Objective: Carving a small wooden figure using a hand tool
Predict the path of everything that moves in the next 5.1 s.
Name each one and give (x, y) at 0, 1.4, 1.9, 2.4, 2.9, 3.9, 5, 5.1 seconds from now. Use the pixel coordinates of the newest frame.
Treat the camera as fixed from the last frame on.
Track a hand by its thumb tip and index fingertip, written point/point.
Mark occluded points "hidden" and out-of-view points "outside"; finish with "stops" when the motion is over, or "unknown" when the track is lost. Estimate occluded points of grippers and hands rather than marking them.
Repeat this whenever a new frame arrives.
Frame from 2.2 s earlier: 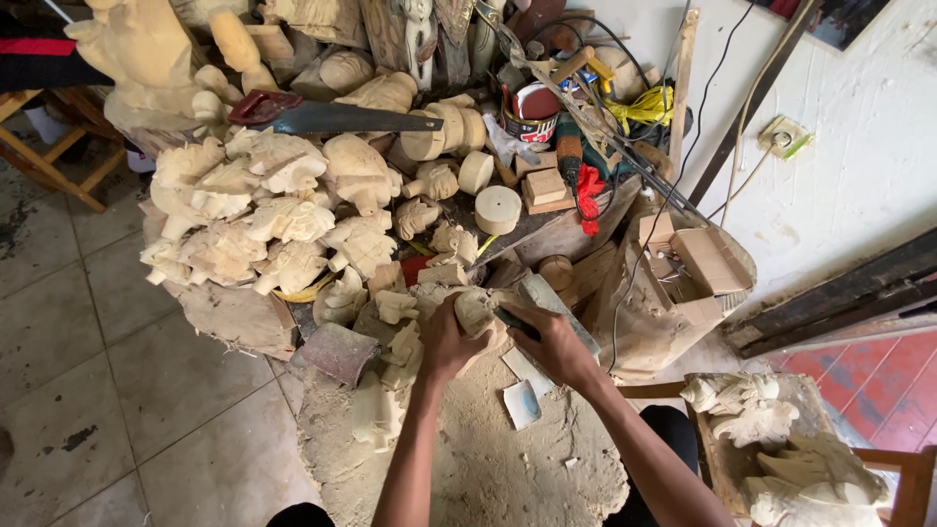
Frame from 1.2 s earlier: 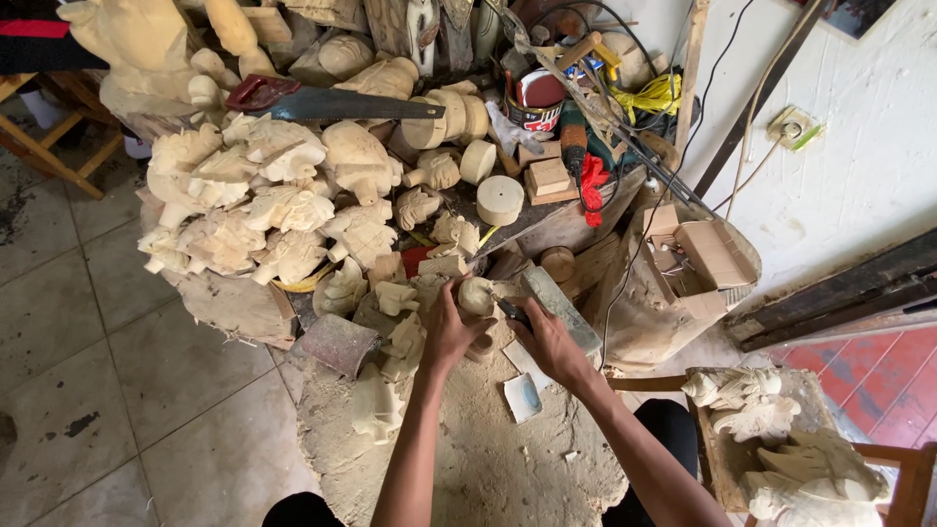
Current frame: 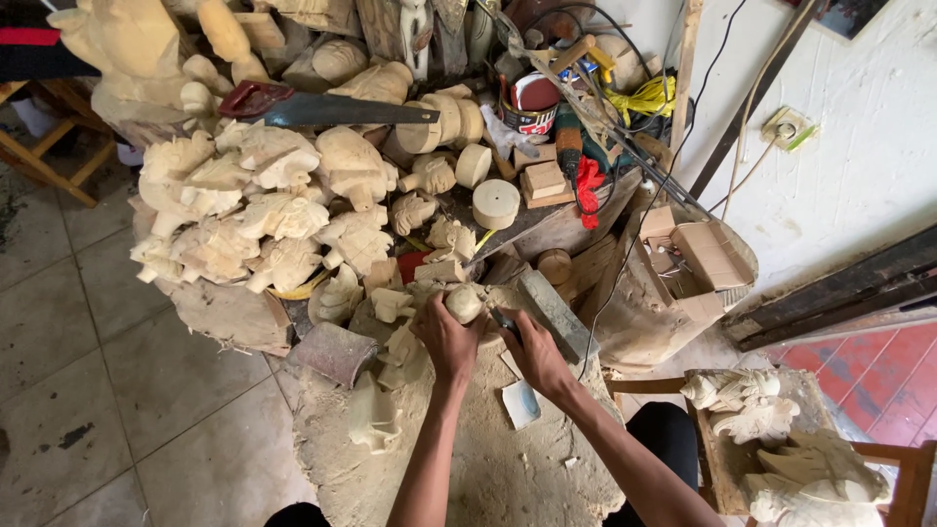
black-handled carving knife: (502, 319) (502, 323) (508, 315) (507, 309) (504, 306) (491, 301) (484, 302) (484, 305)
right hand: (497, 335)/(496, 323) (501, 342)/(501, 332) (507, 331)/(499, 319) (510, 328)/(505, 312) (502, 317)/(497, 302) (488, 308)/(475, 293) (484, 308)/(470, 300) (485, 312)/(470, 301)

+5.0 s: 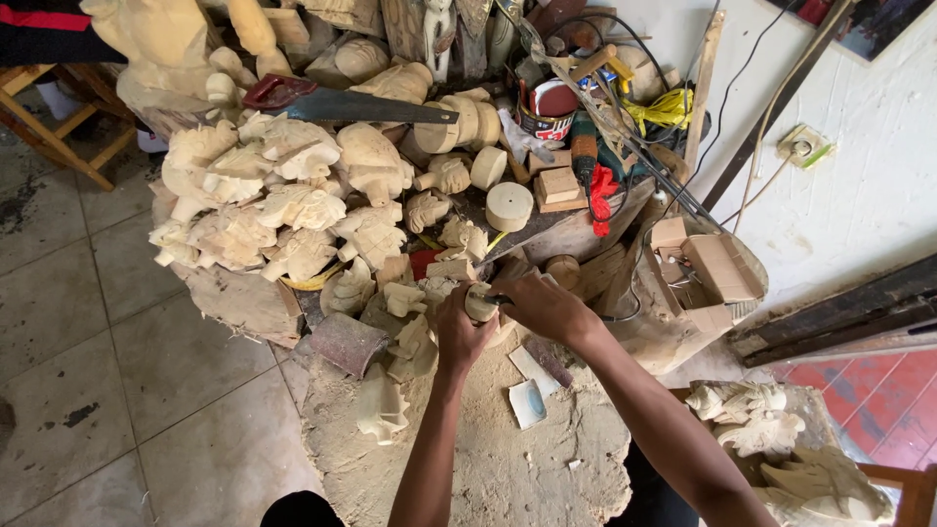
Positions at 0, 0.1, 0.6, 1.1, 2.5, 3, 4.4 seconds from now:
black-handled carving knife: (499, 299) (499, 302) (506, 300) (505, 293) (509, 308) (515, 320) (524, 319)
right hand: (499, 304)/(485, 296) (500, 308)/(485, 298) (504, 309)/(490, 296) (502, 301)/(490, 290) (503, 317)/(496, 300) (513, 333)/(503, 317) (519, 332)/(515, 319)

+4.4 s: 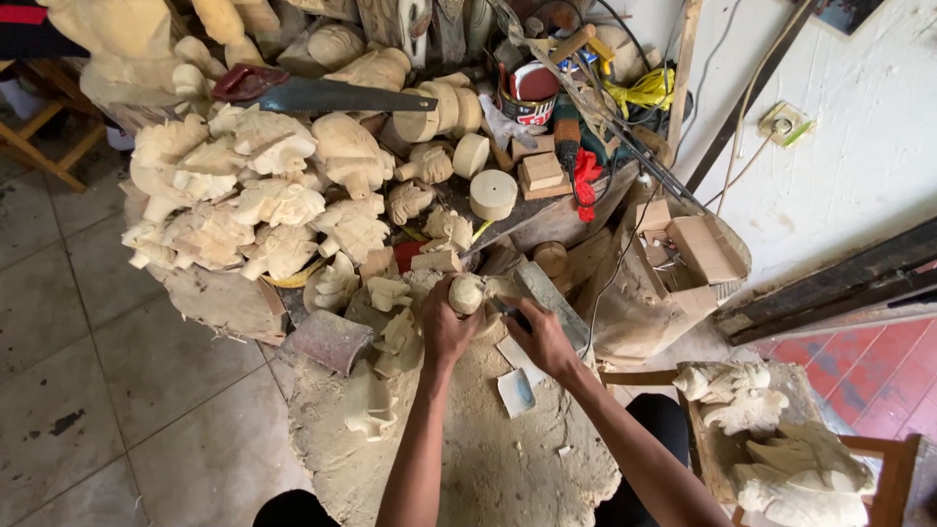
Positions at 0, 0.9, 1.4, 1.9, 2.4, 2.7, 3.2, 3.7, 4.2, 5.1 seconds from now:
black-handled carving knife: (508, 310) (505, 317) (506, 306) (509, 305) (507, 310) (504, 316) (501, 315) (487, 303) stops
left hand: (485, 302)/(460, 275) (487, 302)/(463, 273) (488, 299)/(462, 276) (484, 298)/(460, 273) (484, 303)/(460, 274) (485, 305)/(460, 282) (481, 316)/(459, 287) stops
right hand: (503, 324)/(499, 310) (502, 332)/(499, 319) (505, 323)/(501, 308) (508, 320)/(501, 302) (511, 325)/(503, 308) (502, 332)/(493, 315) (498, 328)/(487, 314) (482, 310)/(473, 301) stops

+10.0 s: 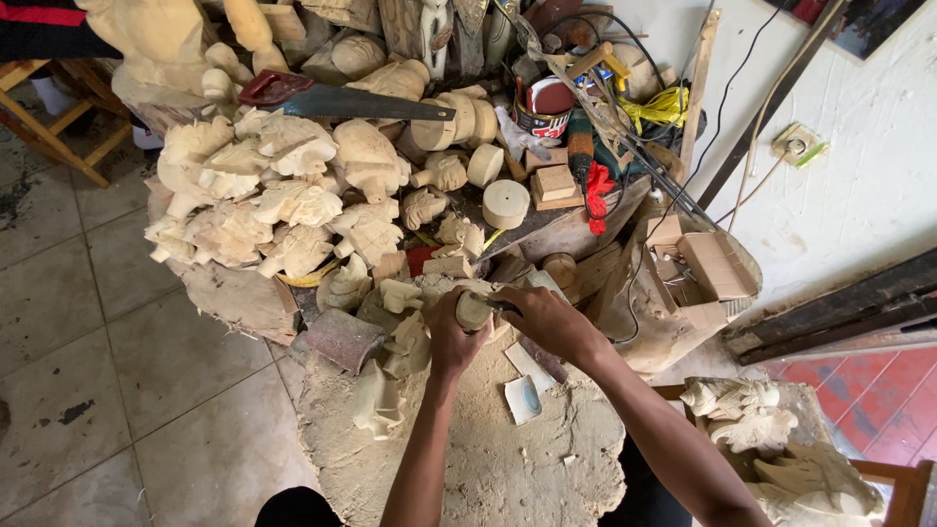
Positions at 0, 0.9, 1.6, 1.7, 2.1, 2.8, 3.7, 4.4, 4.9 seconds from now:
black-handled carving knife: (501, 306) (499, 306) (500, 311) (497, 306) (507, 312) (512, 313) (512, 318) stops
right hand: (498, 312)/(491, 303) (492, 315)/(483, 303) (496, 318)/(485, 309) (493, 316)/(483, 306) (501, 320)/(492, 309) (508, 321)/(500, 308) (510, 332)/(499, 315) stops

